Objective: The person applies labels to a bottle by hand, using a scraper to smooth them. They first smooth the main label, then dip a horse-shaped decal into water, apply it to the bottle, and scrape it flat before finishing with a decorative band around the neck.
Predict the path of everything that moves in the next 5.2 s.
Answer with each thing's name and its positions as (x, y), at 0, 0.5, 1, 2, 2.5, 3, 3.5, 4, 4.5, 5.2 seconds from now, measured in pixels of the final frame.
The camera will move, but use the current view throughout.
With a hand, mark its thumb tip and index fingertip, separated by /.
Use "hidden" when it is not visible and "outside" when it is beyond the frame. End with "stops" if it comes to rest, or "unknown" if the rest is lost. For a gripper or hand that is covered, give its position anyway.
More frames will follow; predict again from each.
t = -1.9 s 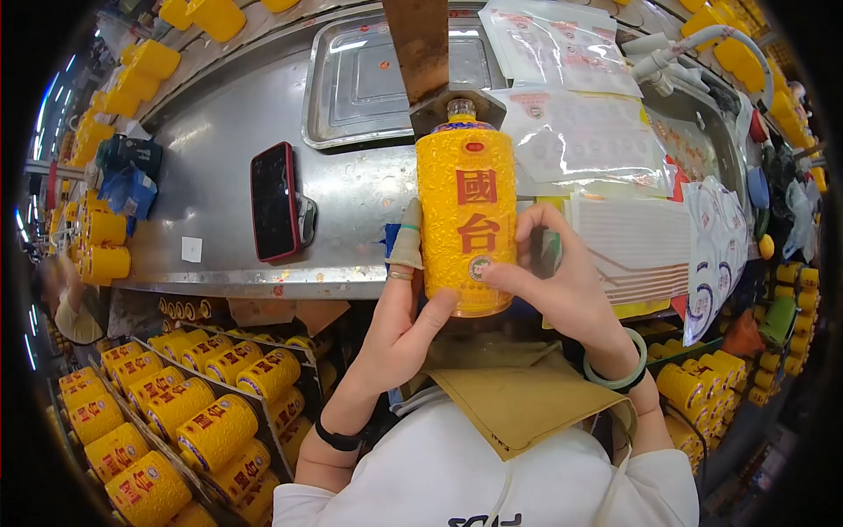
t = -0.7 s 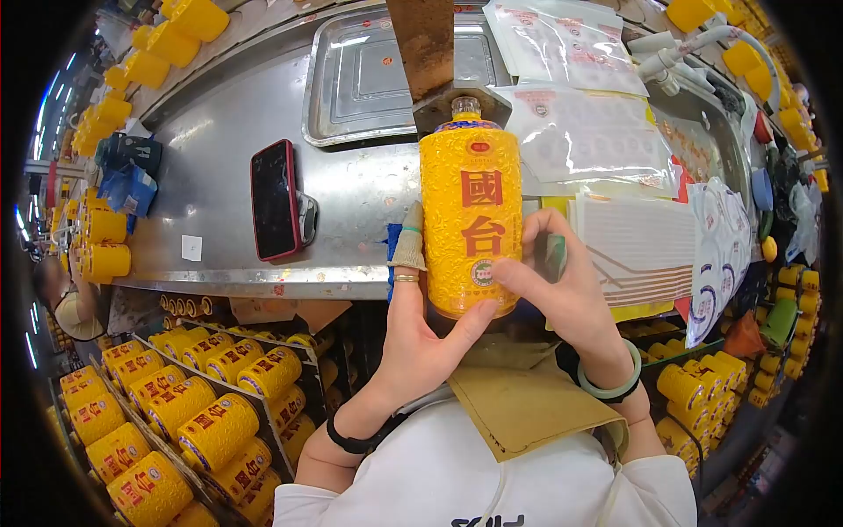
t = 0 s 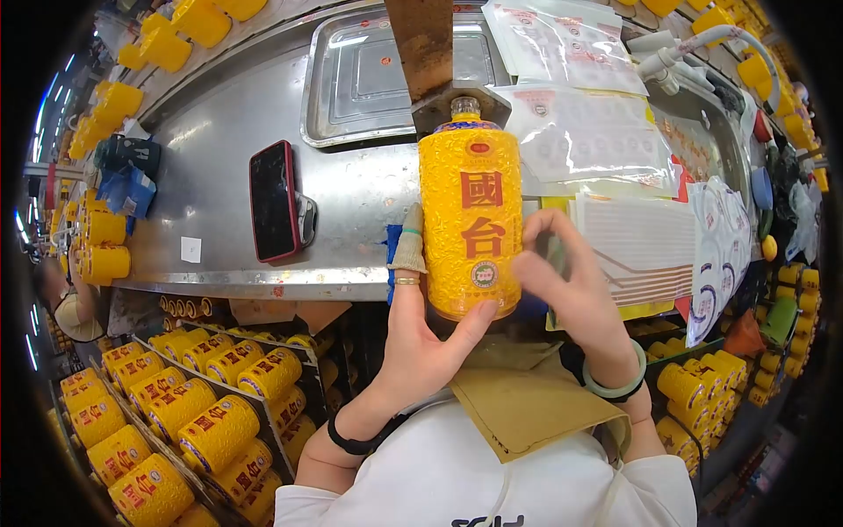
green and black scraper: (556, 254) (504, 239) (538, 285) (548, 312) (501, 339) (561, 291) (520, 318) (541, 300) (515, 240) (505, 274)
left hand: (493, 303)/(431, 217) (485, 304)/(431, 213) (493, 300)/(437, 211) (482, 302)/(431, 208) (401, 295)/(415, 216) (472, 304)/(435, 244) (467, 304)/(424, 235) (466, 311)/(452, 268) (470, 304)/(412, 239) (472, 303)/(415, 240)
right hand: (502, 265)/(525, 245) (536, 249)/(513, 217) (556, 270)/(562, 246) (563, 294)/(564, 278) (507, 322)/(510, 306) (567, 276)/(567, 263) (536, 301)/(536, 282) (565, 280)/(561, 262) (537, 254)/(516, 208) (522, 280)/(519, 254)

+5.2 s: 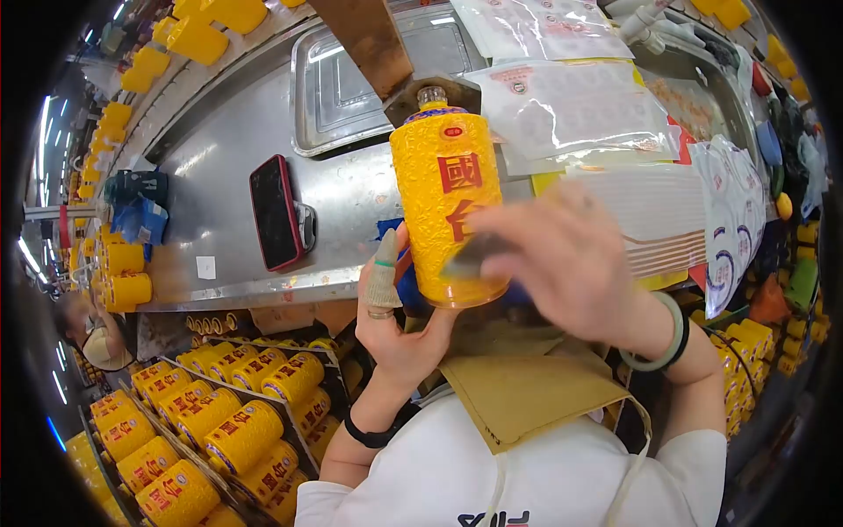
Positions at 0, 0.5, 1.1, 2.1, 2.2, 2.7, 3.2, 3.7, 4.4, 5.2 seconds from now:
green and black scraper: (477, 256) (493, 159) (448, 266) (503, 317) (524, 303) (576, 263) (618, 255) (669, 167) hidden hidden
left hand: (462, 289)/(395, 232) (446, 291)/(392, 233) (458, 297)/(386, 231) (436, 295)/(407, 260) (439, 296)/(408, 261) (466, 296)/(441, 277) (487, 288)/(414, 211) (502, 290)/(412, 211) (502, 281)/(408, 219) (504, 286)/(397, 226)
right hand: (498, 260)/(487, 233) (498, 166)/(501, 128) (471, 307)/(443, 290) (520, 299)/(523, 279) (533, 286)/(538, 268) (599, 246)/(595, 226) (579, 257)/(577, 230) (648, 168)/(654, 155) (692, 88)/(671, 67) (711, 122)/(706, 117)

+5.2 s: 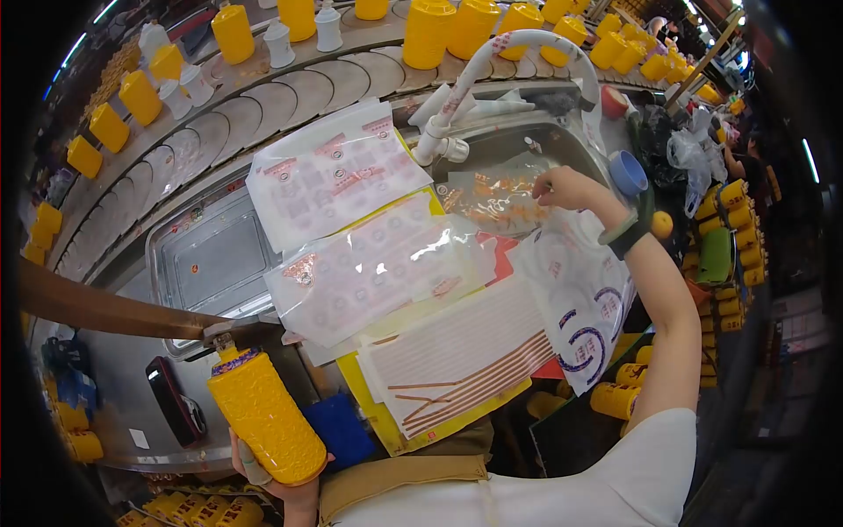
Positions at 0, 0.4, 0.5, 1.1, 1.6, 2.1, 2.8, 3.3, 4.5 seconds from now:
left hand: (336, 453)/(238, 437) (337, 454)/(238, 439) (334, 454)/(237, 439) (336, 453)/(238, 437) (338, 453)/(241, 433) (334, 454)/(240, 440) (336, 456)/(236, 437) (329, 444)/(252, 419) (336, 456)/(239, 435)
right hand: (543, 199)/(537, 195) (457, 187)/(462, 176) (440, 195)/(448, 184) (544, 153)/(548, 139) (551, 155)/(554, 151) (651, 288)/(650, 276) (523, 174)/(518, 164) (483, 190)/(482, 178) (509, 167)/(503, 159)

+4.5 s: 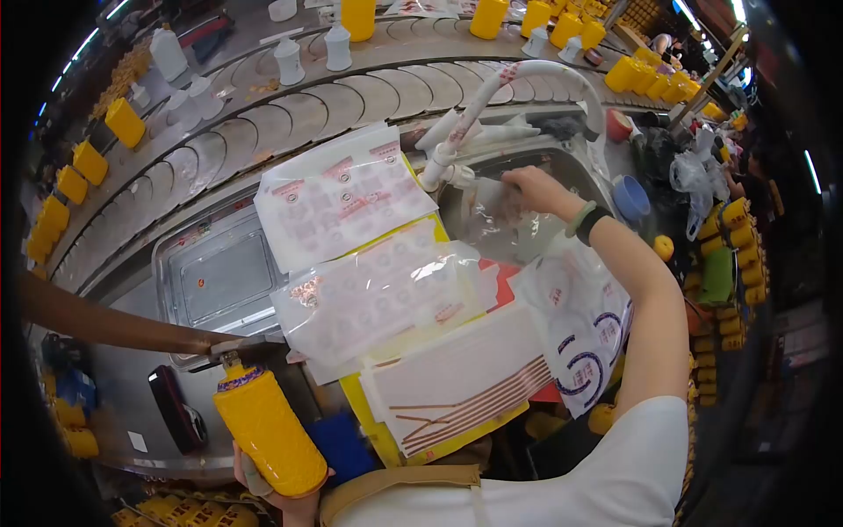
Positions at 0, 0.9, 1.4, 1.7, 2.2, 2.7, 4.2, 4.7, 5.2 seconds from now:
green and black scraper: hidden (367, 84) hidden hidden hidden hidden (304, 428) stops
horse decal sheets: (507, 221) (232, 228) (178, 310) (196, 300) stops
left hand: (337, 471)/(242, 448) (329, 469)/(241, 447) (325, 471)/(238, 449) (321, 472)/(235, 451) (323, 470)/(242, 448) (321, 470)/(242, 448) (240, 434)/(230, 392) (234, 432)/(237, 391) unknown
right hand: (513, 193)/(507, 185) (330, 97)/(324, 79) (139, 275)/(133, 256) (194, 255)/(204, 238) (187, 275)/(197, 245) (201, 219)/(211, 219) (271, 434)/(285, 417) (268, 428)/(281, 419) (267, 429)/(280, 419)

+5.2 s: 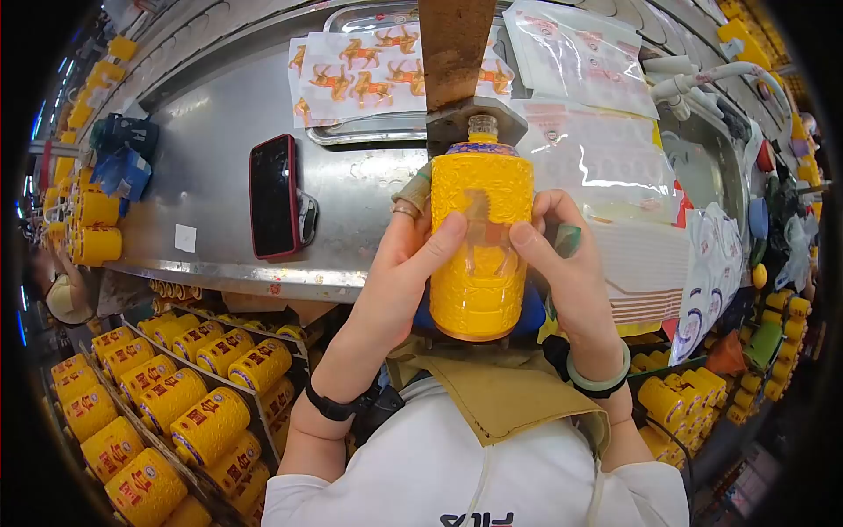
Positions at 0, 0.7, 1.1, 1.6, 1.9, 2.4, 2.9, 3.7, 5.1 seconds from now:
green and black scraper: (566, 240) (567, 240) (567, 240) (569, 239) (571, 238) (569, 238) (575, 235) (553, 249) (481, 293)
right hand: (511, 227)/(528, 221) (514, 227)/(528, 224) (515, 227)/(529, 224) (519, 226)/(532, 224) (521, 225)/(529, 223) (514, 232)/(528, 220) (535, 214)/(532, 222) (552, 215)/(551, 194) (482, 352)/(462, 351)

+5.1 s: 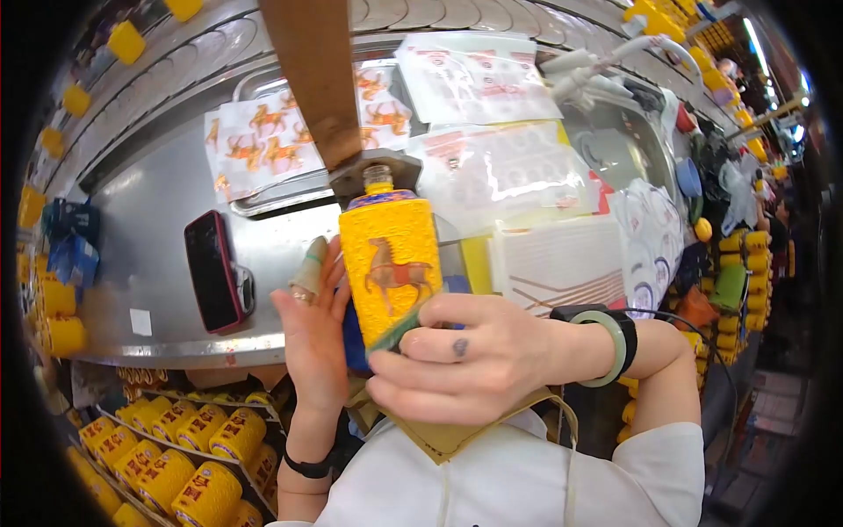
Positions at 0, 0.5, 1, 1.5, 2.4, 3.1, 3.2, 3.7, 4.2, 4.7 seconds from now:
yellow bottle: (391, 270) (402, 278) (396, 277) (398, 280) (429, 287) (407, 265) (412, 284) (398, 291) (396, 279) (396, 276)
green and black scraper: (399, 329) (449, 259) (457, 272) (467, 266) (436, 249) hidden hidden hidden (398, 207) (416, 363)
horse-shaped decal: (395, 274) (393, 274) (378, 281) (368, 294) (406, 293) (397, 284) (398, 284) (399, 282) (401, 281) (391, 276)
left hand: (265, 290)/(322, 239) (385, 397)/(333, 258) (441, 364)/(364, 271) (412, 346)/(411, 279) (434, 344)/(398, 258) (439, 340)/(370, 263) (429, 342)/(390, 266) (436, 356)/(338, 273) (434, 348)/(333, 276) (418, 350)/(343, 270)
right hand: (415, 381)/(395, 383) (447, 271)/(448, 246) (464, 247)/(462, 231) (478, 242)/(471, 225) (412, 272)/(429, 232) (451, 369)/(446, 359) (459, 330)/(458, 311) (438, 261)/(441, 235) (416, 263)/(404, 238) (435, 382)/(419, 391)

